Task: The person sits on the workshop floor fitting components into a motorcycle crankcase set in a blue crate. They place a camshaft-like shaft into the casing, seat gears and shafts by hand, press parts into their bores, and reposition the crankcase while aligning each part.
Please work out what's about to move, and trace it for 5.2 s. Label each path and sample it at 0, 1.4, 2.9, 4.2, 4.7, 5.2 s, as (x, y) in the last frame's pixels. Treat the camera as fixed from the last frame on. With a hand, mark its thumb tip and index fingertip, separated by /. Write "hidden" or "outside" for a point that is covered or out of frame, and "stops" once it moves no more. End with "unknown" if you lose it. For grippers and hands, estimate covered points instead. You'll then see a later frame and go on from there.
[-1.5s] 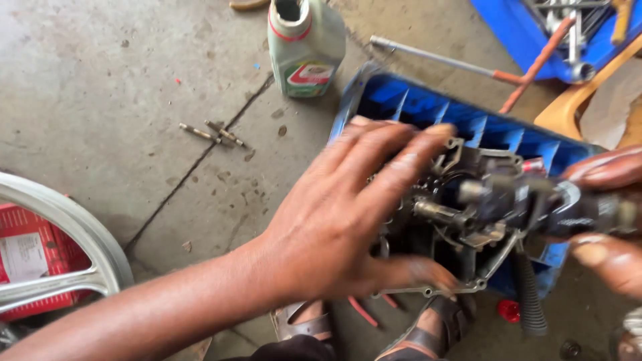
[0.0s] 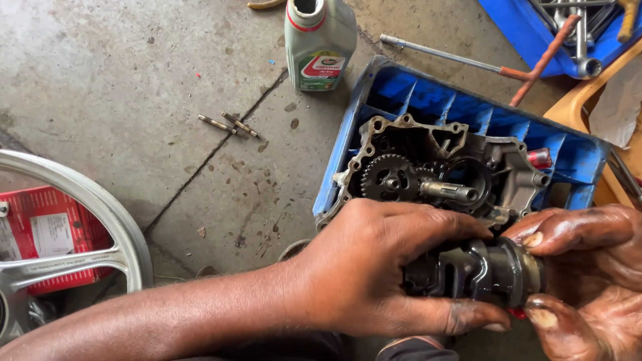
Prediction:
black grooved gear shift drum: (476, 273) (496, 118) (424, 152) (423, 155) (415, 142) (414, 146)
open metal crankcase half: (446, 186) (446, 186) (407, 143) (411, 177) (431, 191) (428, 201)
left hand: (467, 335)/(474, 236) (380, 120)/(385, 72) (392, 187)/(384, 125) (432, 161)/(383, 116) (429, 156)/(402, 136) (419, 147)/(401, 146)
right hand: (530, 291)/(552, 242) (504, 134)/(527, 98) (429, 178)/(431, 138) (442, 171)/(448, 157) (431, 160)/(432, 123) (422, 164)/(414, 136)

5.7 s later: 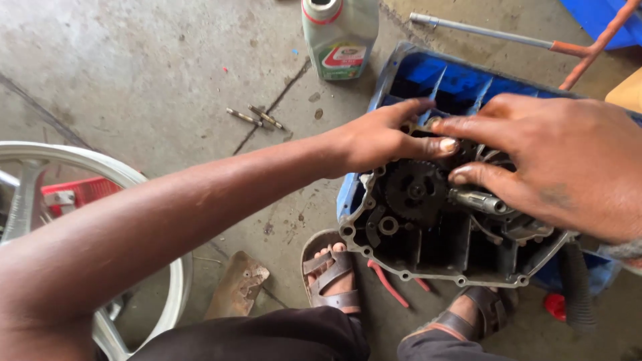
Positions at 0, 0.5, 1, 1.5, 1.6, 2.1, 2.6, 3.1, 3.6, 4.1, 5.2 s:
black grooved gear shift drum: (456, 152) (426, 154) (429, 145) (420, 144) (423, 141) (432, 139) (433, 142) (427, 128) (424, 120) (440, 137) (451, 156)
open metal crankcase half: (456, 211) (466, 212) (470, 212) (475, 210) (473, 207) (474, 203) (477, 205) (482, 212) (481, 210) (483, 212) (470, 231)
left hand: (446, 149)/(427, 101) (441, 237)/(429, 113) (430, 219)/(406, 150) (429, 219)/(409, 146) (430, 213)/(406, 144) (434, 216)/(404, 142) (427, 220)/(412, 149) (421, 225)/(410, 158) (421, 225)/(415, 158) (406, 230)/(418, 152) (393, 225)/(408, 131)
right hand: (456, 178)/(442, 119) (463, 184)/(453, 139) (454, 184)/(457, 143) (454, 181)/(454, 139) (446, 172)/(458, 134) (468, 179)/(458, 129) (487, 183)/(448, 132) (482, 191)/(473, 141) (487, 184)/(470, 136) (503, 200)/(478, 155) unknown

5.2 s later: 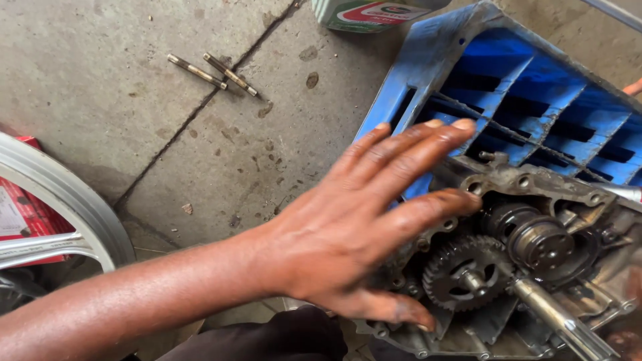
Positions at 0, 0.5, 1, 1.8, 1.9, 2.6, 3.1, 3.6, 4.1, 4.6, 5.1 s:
black grooved gear shift drum: (534, 239) (534, 239) (534, 239) (515, 240) (512, 238) (520, 267) (533, 256) (537, 269) (508, 237) stops
open metal crankcase half: (512, 276) (512, 276) (512, 276) (512, 276) (512, 276) (512, 276) (485, 270) (507, 307) (492, 276) (485, 272) (493, 277)
left hand: (427, 322)/(471, 195) (422, 269)/(440, 192) (465, 279)/(461, 237) (464, 243)/(455, 214) (477, 232)/(450, 215) (482, 251)/(510, 220) (388, 237)/(392, 159) (441, 278)/(436, 190) (464, 309)/(419, 160) (487, 297)/(438, 214) (461, 219)/(460, 190)

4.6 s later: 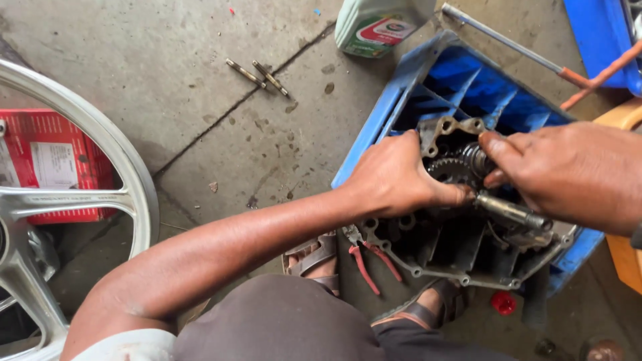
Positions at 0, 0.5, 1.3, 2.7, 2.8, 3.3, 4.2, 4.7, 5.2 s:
black grooved gear shift drum: (480, 158) (481, 164) (460, 158) (485, 163) (479, 165) (474, 158) (466, 169) stops
open metal crankcase half: (466, 211) (480, 217) (479, 215) (472, 200) (472, 203) (469, 209) (481, 214) (468, 212) (463, 206)
left hand: (467, 203)/(426, 160) (444, 145)/(443, 130) (424, 141)/(419, 134) (438, 148)/(445, 143) (436, 150)/(444, 143) (437, 154)/(443, 146) (420, 155)/(429, 152) (423, 151)/(436, 150) (430, 148)/(438, 145)
right hand: (523, 175)/(485, 131) (507, 150)/(515, 168) (541, 182)/(521, 180) (477, 184)/(490, 140) (472, 187)/(487, 142) (466, 175)/(482, 143) (443, 241)/(421, 227) (446, 236)/(425, 223) (434, 233)/(418, 214)

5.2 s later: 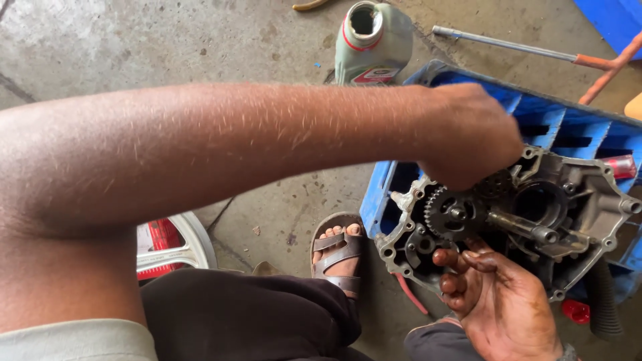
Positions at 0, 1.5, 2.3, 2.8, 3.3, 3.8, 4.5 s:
black grooved gear shift drum: (494, 187) (493, 185) (476, 173) (489, 180) stops
short steel rod: hidden hidden (274, 129) (291, 137) (348, 129) (531, 139) (579, 243)
left hand: (454, 171)/(462, 166) (459, 182)/(451, 179) (449, 147)/(447, 142) (278, 139)/(283, 132) (350, 138)/(357, 118) (511, 122)/(505, 119) (428, 180)/(459, 164)
right hand: (483, 253)/(462, 235) (503, 182)/(497, 169) (502, 178)/(506, 167) unknown

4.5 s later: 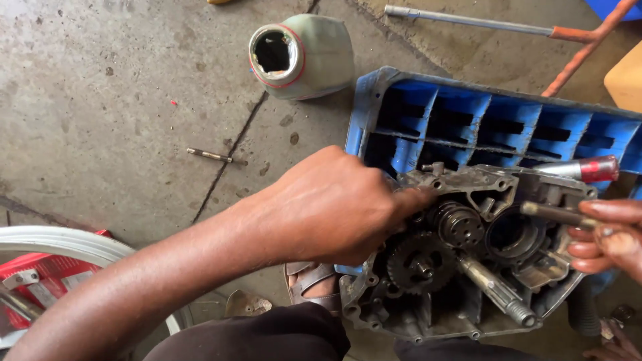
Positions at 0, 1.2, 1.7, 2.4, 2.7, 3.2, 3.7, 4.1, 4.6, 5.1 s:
black grooved gear shift drum: (457, 225) (457, 225) (457, 225) (481, 183) (483, 188) (480, 183) (471, 187) stops
short steel rod: (562, 216) (554, 279) hidden hidden hidden hidden (539, 181) (471, 200) (476, 206) (484, 189)
left hand: (390, 217)/(425, 189) (399, 225)/(397, 215) (410, 202)/(407, 196) (456, 189)/(454, 175) (450, 184)/(441, 183) (451, 189)/(441, 171) (398, 199)/(402, 189) (402, 200)/(407, 192) (392, 198)/(404, 187) (395, 191)/(391, 187)
right hand: (598, 234)/(587, 216) (586, 268)/(567, 275) unknown

